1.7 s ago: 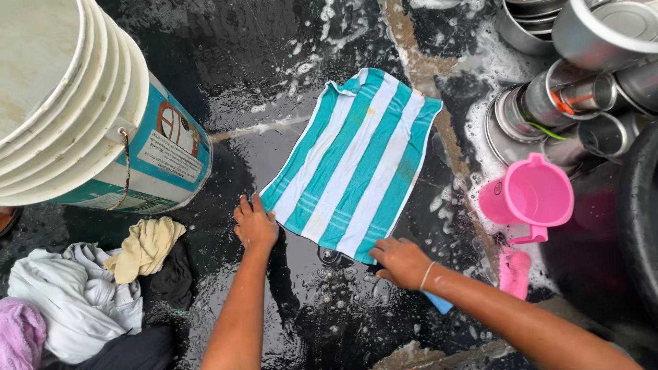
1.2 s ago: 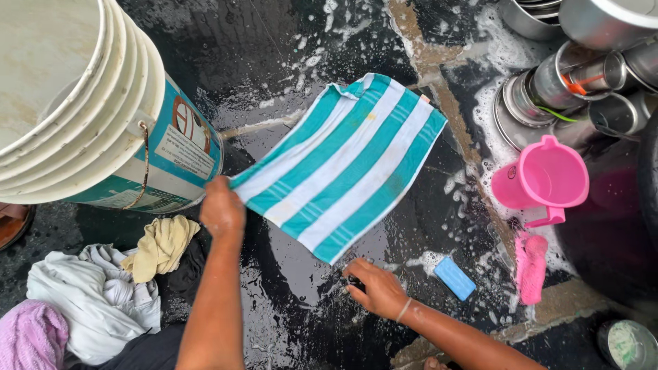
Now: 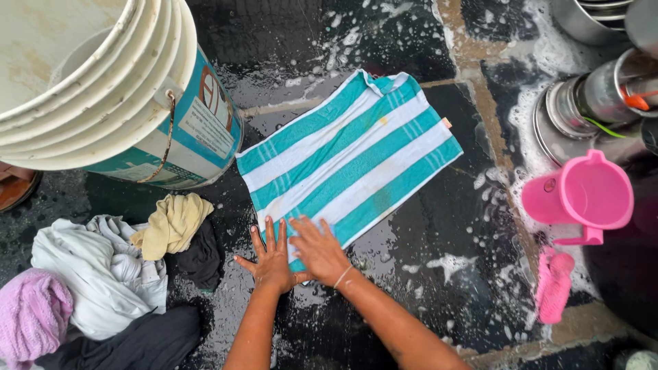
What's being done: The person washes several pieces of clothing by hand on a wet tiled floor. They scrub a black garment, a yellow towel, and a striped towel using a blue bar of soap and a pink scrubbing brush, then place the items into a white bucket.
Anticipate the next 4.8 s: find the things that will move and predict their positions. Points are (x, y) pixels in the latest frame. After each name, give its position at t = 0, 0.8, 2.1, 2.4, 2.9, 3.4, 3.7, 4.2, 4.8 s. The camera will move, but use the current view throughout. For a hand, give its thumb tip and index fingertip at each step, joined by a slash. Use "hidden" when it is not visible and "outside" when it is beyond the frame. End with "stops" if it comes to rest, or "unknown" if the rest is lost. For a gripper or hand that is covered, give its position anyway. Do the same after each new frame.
blue bar of soap: (314, 231) (434, 157) (473, 171) (489, 154) (325, 213) (298, 233) (410, 127) (382, 113) (393, 108)
right hand: (308, 242)/(307, 227) (395, 172)/(396, 149) (441, 146)/(458, 127) (488, 160)/(494, 141) (324, 213)/(327, 197) (298, 237)/(295, 219) (392, 133)/(401, 123) (363, 119)/(370, 108) (372, 114)/(383, 100)

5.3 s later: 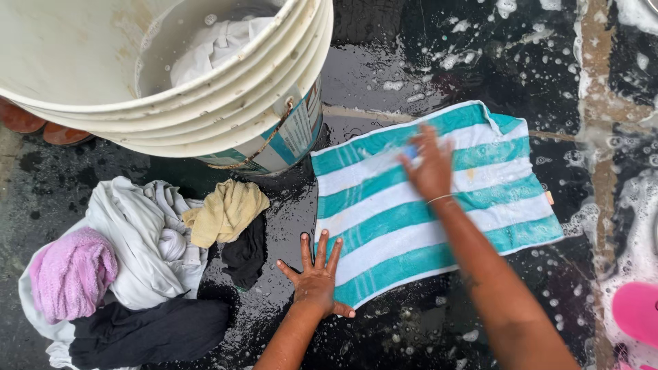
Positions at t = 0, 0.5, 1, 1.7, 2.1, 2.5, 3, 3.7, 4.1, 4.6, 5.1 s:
teal and white striped towel: (432, 200) (438, 199) (441, 194) (436, 202) (430, 204) (432, 208) (452, 248) (461, 282) (464, 279) (461, 275) (458, 268)
blue bar of soap: (411, 153) (398, 140) (398, 140) (398, 140) (398, 140) (398, 140) (398, 140) (418, 180) (440, 186) (498, 197) outside
left hand: (352, 322)/(337, 237) (354, 321)/(338, 241) (352, 317)/(337, 239) (354, 317)/(340, 239) (351, 316)/(338, 235) (357, 316)/(356, 273) (362, 327)/(373, 319) (355, 264)/(362, 193) (353, 262)/(363, 190) (349, 259)/(360, 187) (342, 257)/(355, 188)
right hand: (399, 159)/(418, 135) (330, 208)/(330, 177) (339, 229)/(341, 197) (379, 232)/(376, 204) (438, 249)/(468, 228) (520, 230)/(542, 209) (576, 304)/(579, 299) (401, 203)/(413, 180) (430, 177)/(433, 165) (400, 209)/(406, 189) (370, 216)/(390, 192)

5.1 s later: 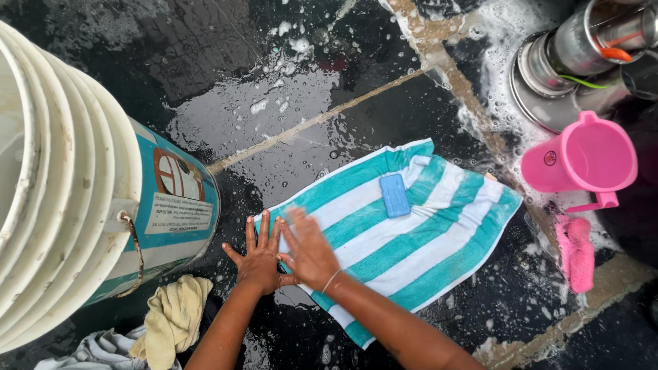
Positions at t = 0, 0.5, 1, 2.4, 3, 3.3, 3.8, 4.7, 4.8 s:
teal and white striped towel: (401, 234) (392, 238) (386, 235) (383, 238) (380, 229) (392, 238) (385, 223) (375, 187) (372, 190)
blue bar of soap: (394, 195) (394, 195) (394, 195) (394, 195) (568, 228) (562, 217) hidden hidden hidden
left hand: (301, 290)/(277, 222) (302, 290)/(275, 221) (300, 292)/(271, 222) (301, 294)/(270, 221) (306, 273)/(293, 236) (317, 261)/(309, 240) (354, 328)/(356, 318) (283, 295)/(281, 290) (283, 301)/(280, 292)
right hand: (303, 238)/(307, 208) (357, 194)/(379, 168) (450, 161)/(473, 147) (443, 188)/(463, 165) (488, 213)/(507, 185) (511, 213)/(518, 183) (514, 230)/(525, 234) (506, 210)/(507, 210) (510, 218)/(510, 215)

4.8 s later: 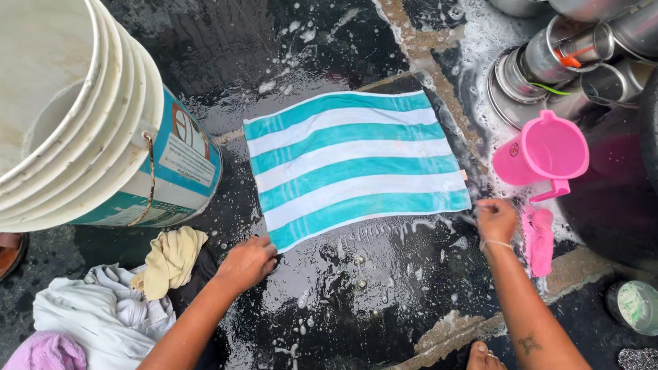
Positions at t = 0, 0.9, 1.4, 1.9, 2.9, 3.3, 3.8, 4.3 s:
pink scrubbing brush: (538, 241) (538, 241) (538, 241) (538, 241) (538, 241) (388, 203) (452, 189) (465, 188)
left hand: (272, 256)/(269, 248) (288, 244)/(272, 194) (289, 243)/(269, 192) (290, 244)/(270, 195) (287, 251)/(268, 202) (288, 252)/(275, 206) (282, 253)/(271, 208) (280, 255)/(272, 208)
right hand: (477, 201)/(478, 199) (418, 178)/(441, 160) (410, 147)/(427, 127) (274, 168)/(273, 138) (482, 227)/(505, 205) (385, 212)/(389, 220) (432, 194)/(437, 198) (438, 198)/(447, 193)

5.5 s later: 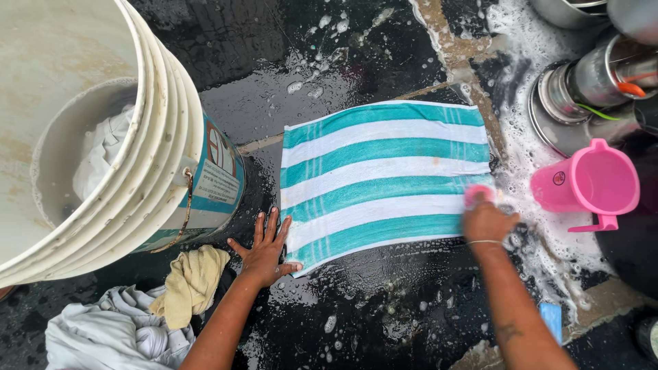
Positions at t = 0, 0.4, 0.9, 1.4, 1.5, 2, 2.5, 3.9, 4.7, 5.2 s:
pink scrubbing brush: (478, 196) (437, 200) (371, 204) (302, 213) (383, 186) (303, 195) (302, 196) (368, 158) (517, 217) (472, 206)
right hand: (452, 204)/(458, 205) (434, 214)/(436, 202) (383, 224)/(376, 215) (330, 222)/(323, 212) (391, 202)/(389, 188) (335, 204)/(328, 199) (329, 204)/(325, 199) (377, 178)/(375, 161) (501, 224)/(505, 216) (463, 230)/(468, 221)

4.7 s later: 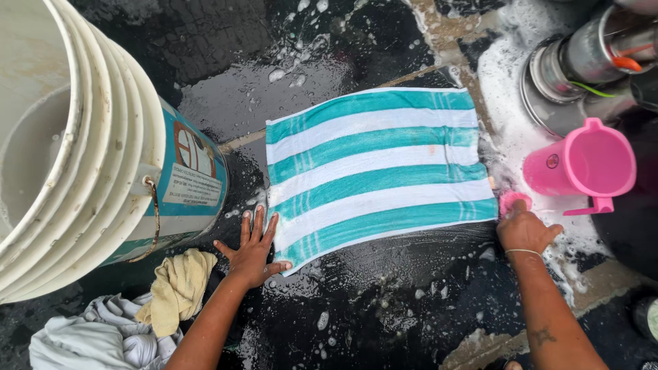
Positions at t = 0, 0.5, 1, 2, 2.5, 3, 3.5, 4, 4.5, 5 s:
teal and white striped towel: (376, 173) (374, 172) (382, 171) (410, 259) (403, 256) (404, 257) (392, 260) (391, 261) (402, 259) (418, 259)
pink scrubbing brush: (513, 203) (468, 194) (490, 199) (357, 238) (294, 278) (360, 213) (467, 150) (449, 146) (384, 231) (581, 275)
left hand: (291, 268)/(277, 216) (288, 269)/(277, 228) (286, 269)/(295, 260) (331, 317)/(294, 271) (331, 318)/(289, 266) (332, 320)/(292, 268) (334, 318)/(291, 267) (333, 316)/(289, 265) (331, 320)/(288, 269) (313, 277)/(306, 261)
right hand: (497, 211)/(501, 202) (458, 219)/(463, 209) (478, 211)/(493, 196) (377, 248)/(368, 242) (322, 280)/(315, 274) (370, 227)/(366, 214) (452, 164)/(453, 154) (441, 164)/(441, 144) (400, 244)/(395, 231) (448, 230)/(440, 212)

